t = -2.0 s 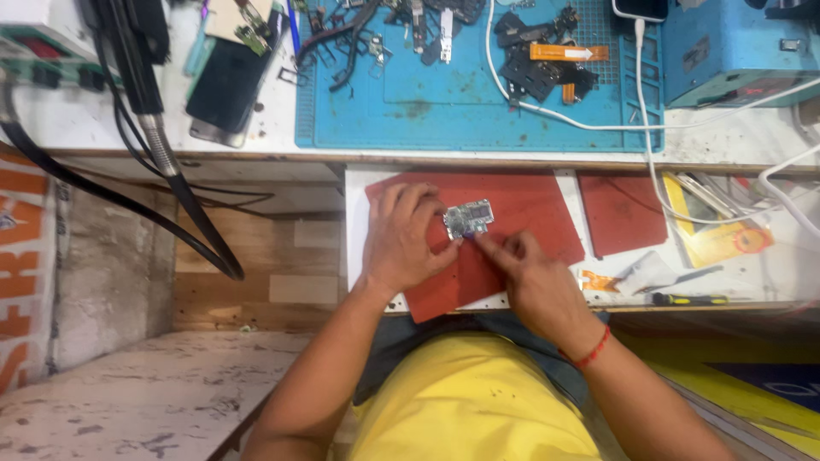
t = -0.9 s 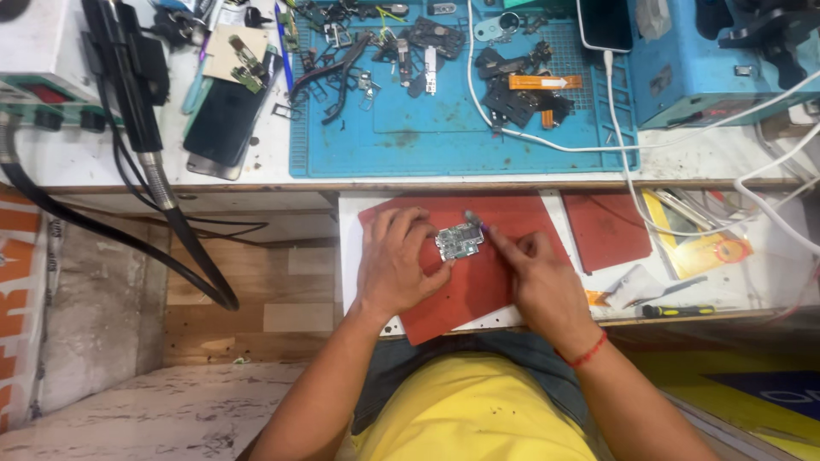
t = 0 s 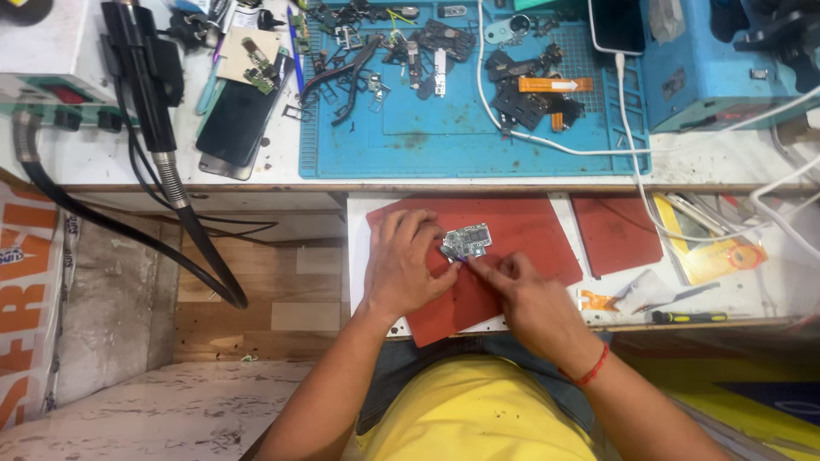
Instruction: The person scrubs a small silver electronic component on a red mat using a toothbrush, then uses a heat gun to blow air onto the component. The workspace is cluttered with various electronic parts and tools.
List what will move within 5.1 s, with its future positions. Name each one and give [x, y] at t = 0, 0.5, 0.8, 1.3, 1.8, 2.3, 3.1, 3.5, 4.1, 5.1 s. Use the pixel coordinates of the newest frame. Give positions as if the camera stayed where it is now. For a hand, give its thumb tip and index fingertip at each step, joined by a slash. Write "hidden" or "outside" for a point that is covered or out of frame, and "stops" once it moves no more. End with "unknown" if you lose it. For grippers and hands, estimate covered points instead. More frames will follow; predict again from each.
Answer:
purple toothbrush: [463, 259] [478, 252] [475, 231] [469, 251] [446, 259] [460, 256] [473, 229] [480, 239] [471, 248] [461, 240]
right hand: [506, 290]/[473, 253] [515, 281]/[483, 245] [515, 285]/[486, 241] [501, 294]/[477, 254] [480, 293]/[457, 253] [498, 298]/[466, 257] [521, 265]/[482, 233] [525, 278]/[487, 237] [512, 289]/[481, 246] [506, 275]/[474, 243]

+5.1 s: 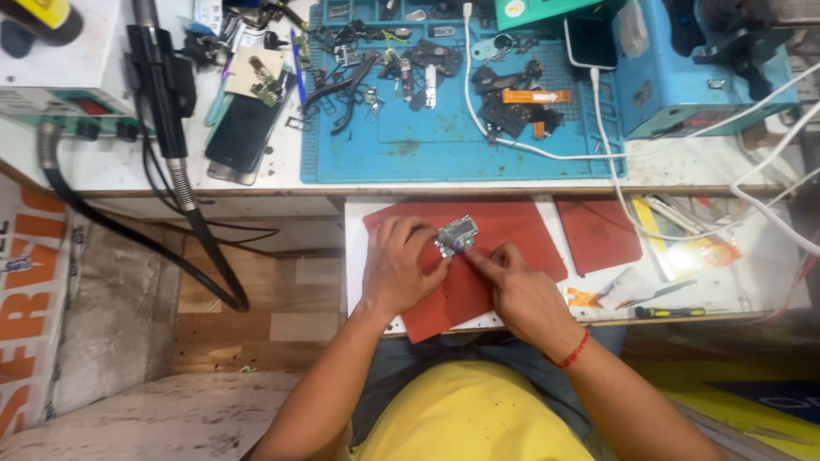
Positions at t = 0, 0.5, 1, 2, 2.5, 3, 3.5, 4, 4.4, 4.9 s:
purple toothbrush: [460, 250] [478, 229] [473, 237] [464, 266] [470, 262] [478, 249] [474, 233] [478, 244] [480, 235] [483, 233]
left hand: [445, 267]/[436, 236] [502, 387]/[505, 358] [473, 292]/[459, 256] [456, 269]/[439, 239] [455, 270]/[440, 242] [455, 272]/[440, 243] [456, 272]/[441, 240] [451, 271]/[438, 236] [453, 274]/[437, 241] [460, 278]/[441, 244]
right hand: [502, 284]/[472, 253] [509, 270]/[487, 239] [507, 277]/[482, 243] [510, 291]/[471, 260] [515, 294]/[478, 258] [516, 283]/[484, 250] [511, 280]/[483, 242] [513, 291]/[486, 251] [515, 283]/[491, 245] [514, 280]/[488, 241]

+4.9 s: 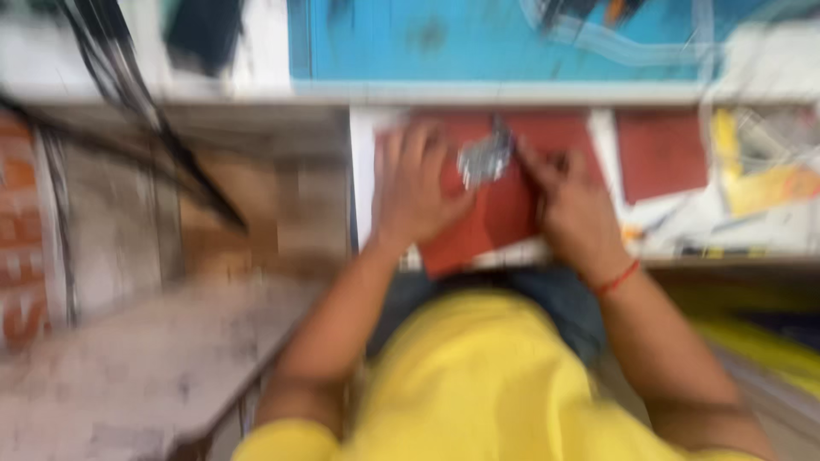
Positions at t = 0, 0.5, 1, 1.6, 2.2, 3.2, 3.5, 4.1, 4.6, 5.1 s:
purple toothbrush: [509, 138] [503, 150] [490, 160] [502, 160] [493, 163] [477, 173] [497, 163] [501, 156] [487, 171] [499, 161]
right hand: [542, 196]/[515, 149] [541, 190]/[510, 154] [534, 198]/[499, 162] [541, 199]/[508, 158] [538, 205]/[502, 161] [524, 209]/[486, 164] [532, 200]/[502, 156] [537, 195]/[505, 155] [532, 212]/[499, 171] [540, 195]/[505, 157]

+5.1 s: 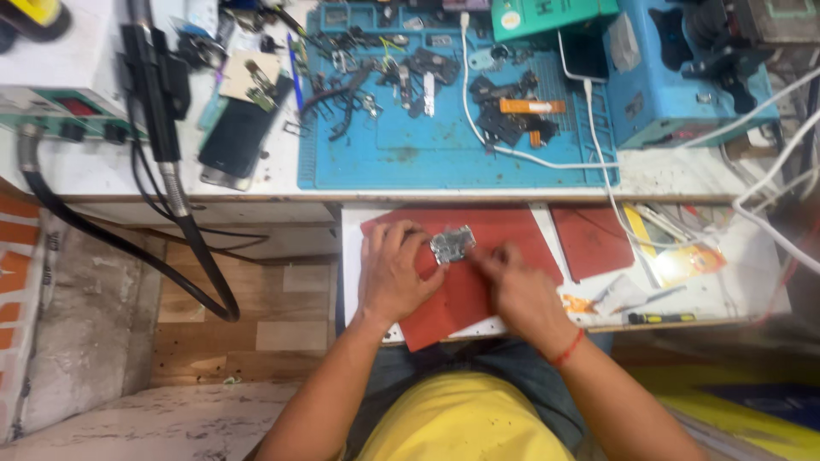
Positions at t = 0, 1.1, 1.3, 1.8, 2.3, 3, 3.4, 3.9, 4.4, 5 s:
purple toothbrush: [466, 250] [472, 245] [461, 261] [459, 260] [463, 264] [452, 227] [466, 239] [471, 221] [476, 232] [454, 253]
right hand: [504, 277]/[471, 246] [501, 281]/[475, 247] [500, 288]/[468, 256] [501, 289]/[468, 259] [495, 287]/[465, 252] [495, 277]/[465, 239] [504, 276]/[474, 241] [501, 262]/[478, 229] [511, 277]/[486, 238] [495, 286]/[463, 248]

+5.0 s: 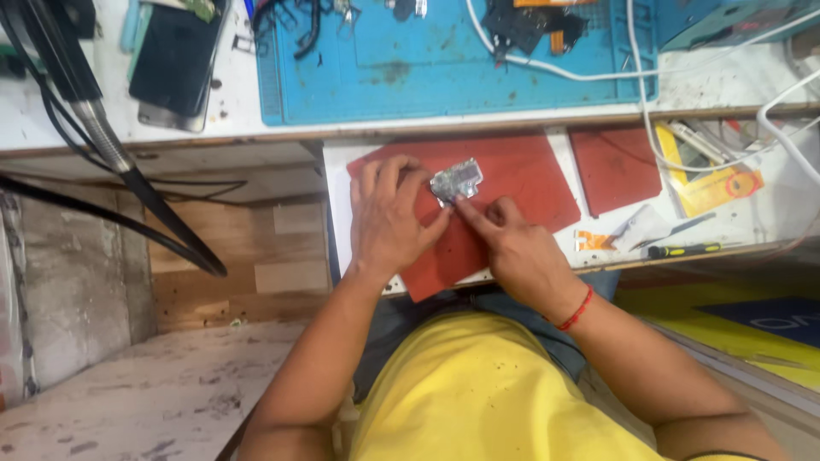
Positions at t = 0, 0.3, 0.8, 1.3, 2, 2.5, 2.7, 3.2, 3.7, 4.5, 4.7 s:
purple toothbrush: [454, 199] [471, 172] [475, 167] [470, 167] [479, 163] [475, 167] [468, 187] [470, 185] [473, 181] [476, 172] [479, 170]
right hand: [500, 233]/[464, 192] [509, 219]/[480, 178] [509, 215]/[482, 174] [510, 213]/[480, 172] [512, 211]/[487, 176] [511, 212]/[485, 173] [503, 223]/[473, 189] [512, 222]/[481, 187] [511, 225]/[482, 186] [514, 218]/[485, 175] [510, 218]/[485, 175]

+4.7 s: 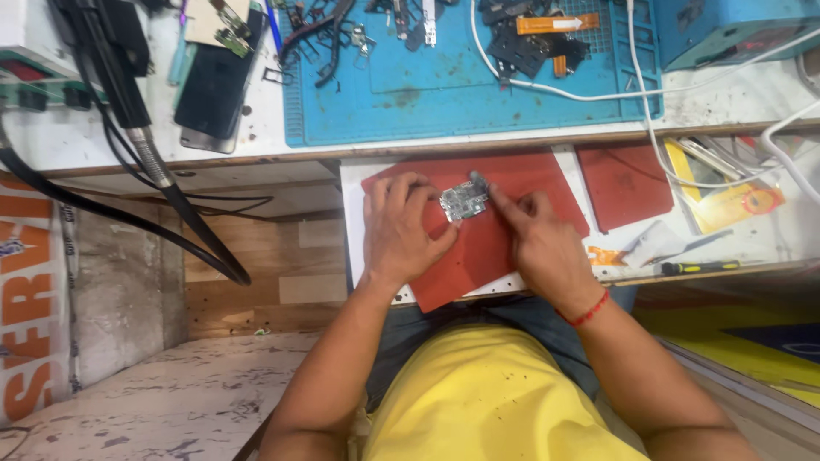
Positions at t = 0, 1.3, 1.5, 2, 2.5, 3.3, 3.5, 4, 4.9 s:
purple toothbrush: [486, 187] [470, 223] [483, 191] [480, 197] [478, 206] [464, 214] [475, 206] [487, 188] [480, 190]
right hand: [516, 233]/[491, 192] [517, 257]/[476, 212] [523, 236]/[493, 195] [521, 239]/[487, 195] [519, 238]/[485, 199] [503, 243]/[472, 208] [509, 233]/[481, 201] [515, 222]/[494, 191] [517, 230]/[491, 196]

